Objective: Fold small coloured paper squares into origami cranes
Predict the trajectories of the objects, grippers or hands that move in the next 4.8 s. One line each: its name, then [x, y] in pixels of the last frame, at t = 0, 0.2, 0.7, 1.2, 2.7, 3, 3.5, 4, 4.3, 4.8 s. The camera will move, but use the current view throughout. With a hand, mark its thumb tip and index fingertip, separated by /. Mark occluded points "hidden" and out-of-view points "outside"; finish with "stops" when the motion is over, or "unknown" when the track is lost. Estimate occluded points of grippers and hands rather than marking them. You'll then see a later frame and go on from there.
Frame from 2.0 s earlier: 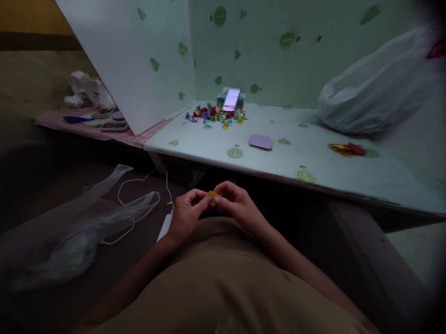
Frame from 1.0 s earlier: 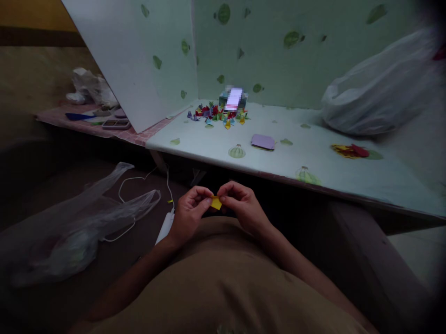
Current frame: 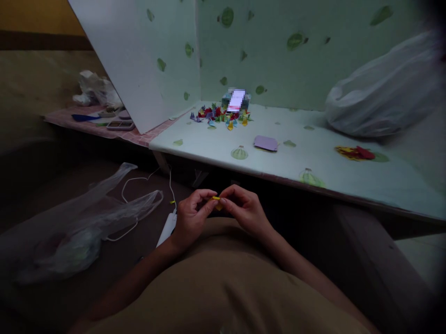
left hand: [216, 201]/[215, 195] [216, 199]/[215, 197] [213, 196]/[211, 195] [213, 197]/[212, 197] [221, 204]/[222, 203] [218, 201]/[220, 200] [218, 199]/[218, 199] [219, 198]/[219, 199] [218, 198]/[217, 201] [216, 196]/[216, 195]
right hand: [218, 200]/[220, 203] [218, 200]/[219, 202] [219, 198]/[220, 199] [220, 198]/[221, 203] [224, 190]/[228, 198] [223, 192]/[226, 197] [221, 194]/[225, 197] [221, 194]/[226, 197] [221, 195]/[225, 198] [220, 198]/[223, 202]

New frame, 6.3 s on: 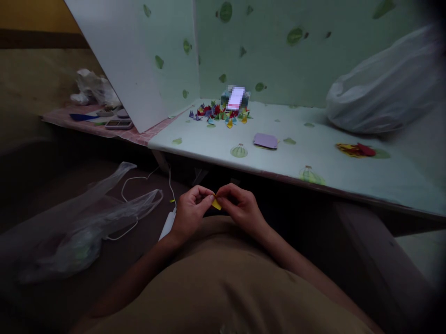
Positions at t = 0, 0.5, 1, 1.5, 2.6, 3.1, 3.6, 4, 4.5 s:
yellow origami paper: [217, 203] [217, 205] [215, 205] [216, 204] [217, 200] [216, 199] [221, 193] [219, 192] [217, 192]
left hand: [215, 196]/[214, 197] [216, 197]/[213, 197] [212, 195]/[206, 192] [212, 197]/[208, 194] [213, 194]/[212, 197] [214, 194]/[212, 195] [213, 196]/[214, 186] [216, 197]/[217, 197] [217, 195]/[214, 196]
right hand: [219, 197]/[218, 200] [220, 199]/[217, 201] [222, 203]/[216, 207] [219, 197]/[219, 201] [222, 190]/[221, 201] [221, 194]/[221, 203] [224, 188]/[228, 198] [222, 189]/[225, 196] [220, 193]/[224, 198]

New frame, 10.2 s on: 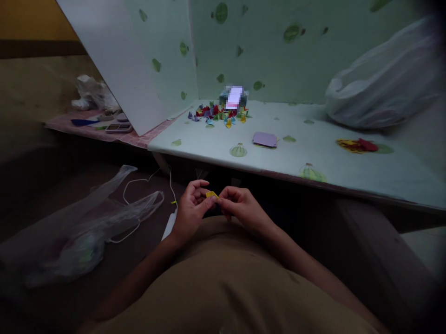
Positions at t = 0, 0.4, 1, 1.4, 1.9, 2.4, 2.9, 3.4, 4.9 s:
yellow origami paper: [211, 195] [212, 197] [214, 199] [211, 196] [212, 195] [213, 197] [215, 203] [214, 207] [213, 207]
left hand: [215, 196]/[208, 186] [217, 196]/[212, 195] [215, 194]/[212, 201] [207, 190]/[206, 196] [215, 197]/[211, 198] stops
right hand: [214, 199]/[222, 206] [215, 201]/[223, 208] [215, 197]/[220, 207] [222, 190]/[222, 199] [219, 196]/[220, 193] [218, 196]/[220, 197] [217, 199]/[221, 203] stops

